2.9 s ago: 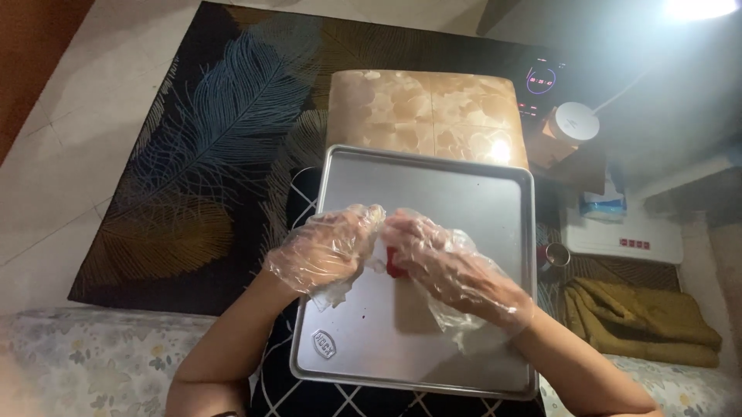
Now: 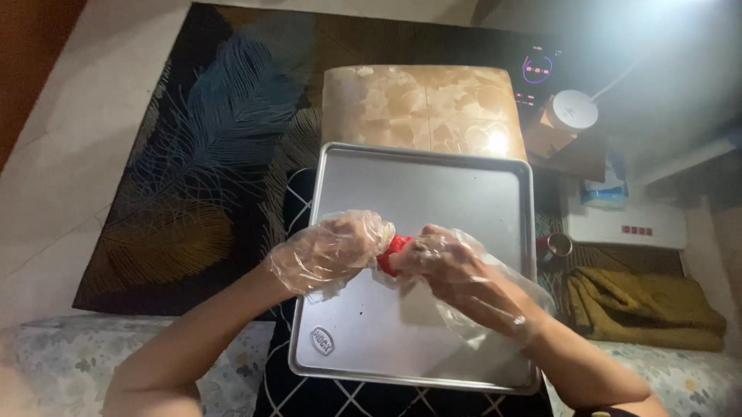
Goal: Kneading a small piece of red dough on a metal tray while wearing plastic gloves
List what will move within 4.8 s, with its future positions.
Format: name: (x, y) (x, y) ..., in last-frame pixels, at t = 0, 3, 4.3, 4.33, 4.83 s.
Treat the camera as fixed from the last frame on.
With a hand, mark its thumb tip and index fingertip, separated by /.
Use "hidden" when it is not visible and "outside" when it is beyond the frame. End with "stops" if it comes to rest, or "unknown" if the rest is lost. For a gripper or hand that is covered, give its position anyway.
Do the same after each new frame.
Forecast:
left hand: (403, 285)/(403, 264) (419, 271)/(424, 268) (407, 237)/(420, 239) (412, 227)/(423, 228) (415, 281)/(416, 275)
right hand: (411, 257)/(412, 263) (455, 261)/(443, 219) (460, 241)/(442, 221) (458, 241)/(444, 224) (447, 237)/(442, 230)

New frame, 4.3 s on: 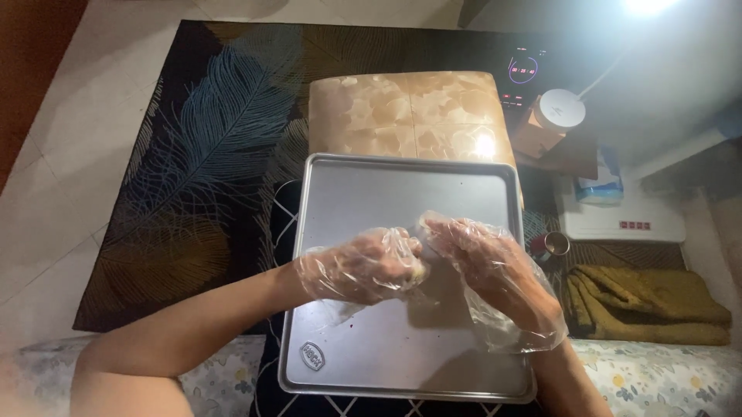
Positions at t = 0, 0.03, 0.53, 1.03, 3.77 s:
left hand: (395, 242)/(407, 244) (400, 232)/(410, 233) (404, 287)/(405, 280) (419, 283)/(412, 278) (373, 227)/(404, 229)

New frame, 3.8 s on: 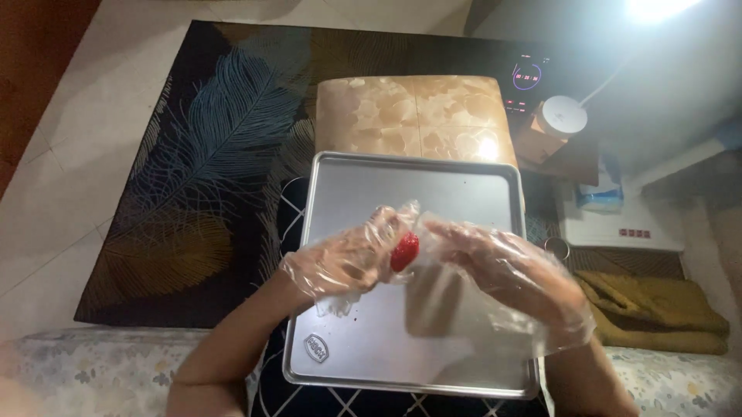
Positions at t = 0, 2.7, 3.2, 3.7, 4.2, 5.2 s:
red dough: (405, 251) (413, 258) (401, 238) (423, 255) (400, 253) (399, 258)
left hand: (377, 227)/(408, 230) (453, 200)/(424, 116) (375, 317)/(385, 234) (421, 268)/(437, 223) (421, 267)/(411, 263) (410, 250)/(415, 246)
right hand: (454, 257)/(431, 231) (387, 229)/(367, 221) (393, 277)/(389, 252) (452, 276)/(417, 258) (428, 260)/(415, 267) (440, 264)/(443, 250)

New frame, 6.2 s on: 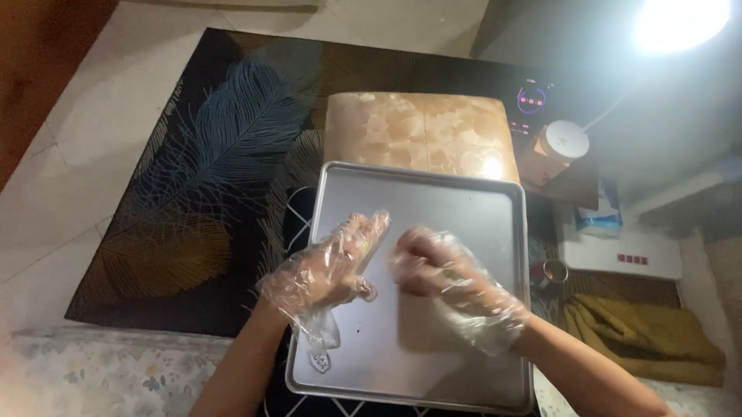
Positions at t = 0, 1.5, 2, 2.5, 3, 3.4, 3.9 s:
red dough: hidden (399, 275) (398, 286) (390, 283) (405, 283) (416, 279) (412, 263)
left hand: (394, 273)/(369, 210) (366, 283)/(391, 231) (366, 318)/(373, 250) (339, 216)/(378, 228) (338, 261)/(363, 230) (383, 293)/(383, 215) (383, 294)/(385, 214)
right hand: (397, 278)/(385, 266) (416, 287)/(417, 283) (427, 280)/(404, 267) (383, 292)/(382, 280) (417, 298)/(404, 244) (433, 301)/(399, 251) (434, 271)/(404, 254)

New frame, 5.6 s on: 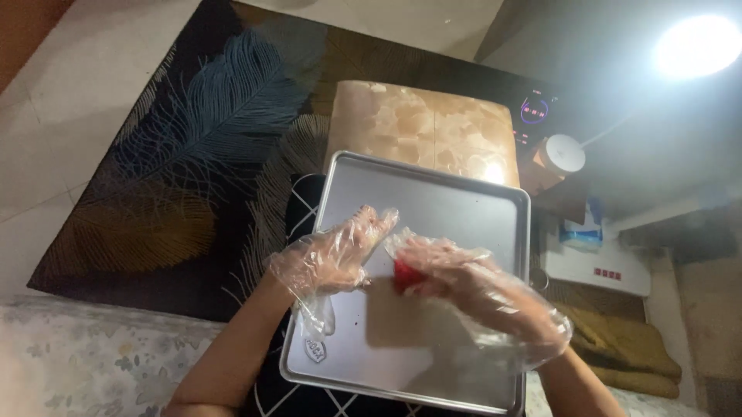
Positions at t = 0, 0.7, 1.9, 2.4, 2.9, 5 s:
red dough: (407, 276) (395, 279) (412, 275) (414, 275) (415, 275) (426, 269)
left hand: (329, 226)/(356, 216) (378, 283)/(384, 216) (378, 294)/(390, 220) (334, 279)/(378, 248) (402, 296)/(391, 216) (388, 287)/(391, 219)
right hand: (426, 284)/(400, 247) (382, 298)/(389, 274) (415, 298)/(411, 291) (440, 286)/(405, 260) (420, 297)/(414, 262) (432, 292)/(418, 236)

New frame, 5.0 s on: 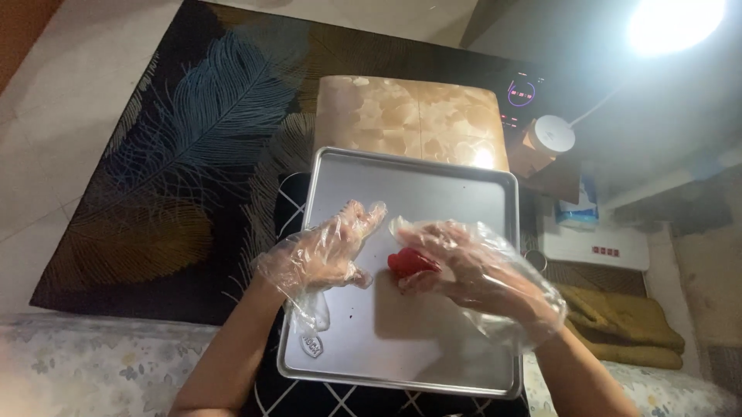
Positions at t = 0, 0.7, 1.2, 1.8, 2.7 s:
red dough: (409, 263) (416, 252) (412, 260) (405, 267) (396, 274)
left hand: (376, 283)/(376, 215) (378, 289)/(367, 217) (356, 247)/(382, 236) (368, 283)/(382, 224) (385, 279)/(374, 226)
right hand: (417, 286)/(400, 231) (421, 271)/(415, 243) (414, 280)/(405, 240) (413, 274)/(389, 251) (392, 279)/(381, 248)

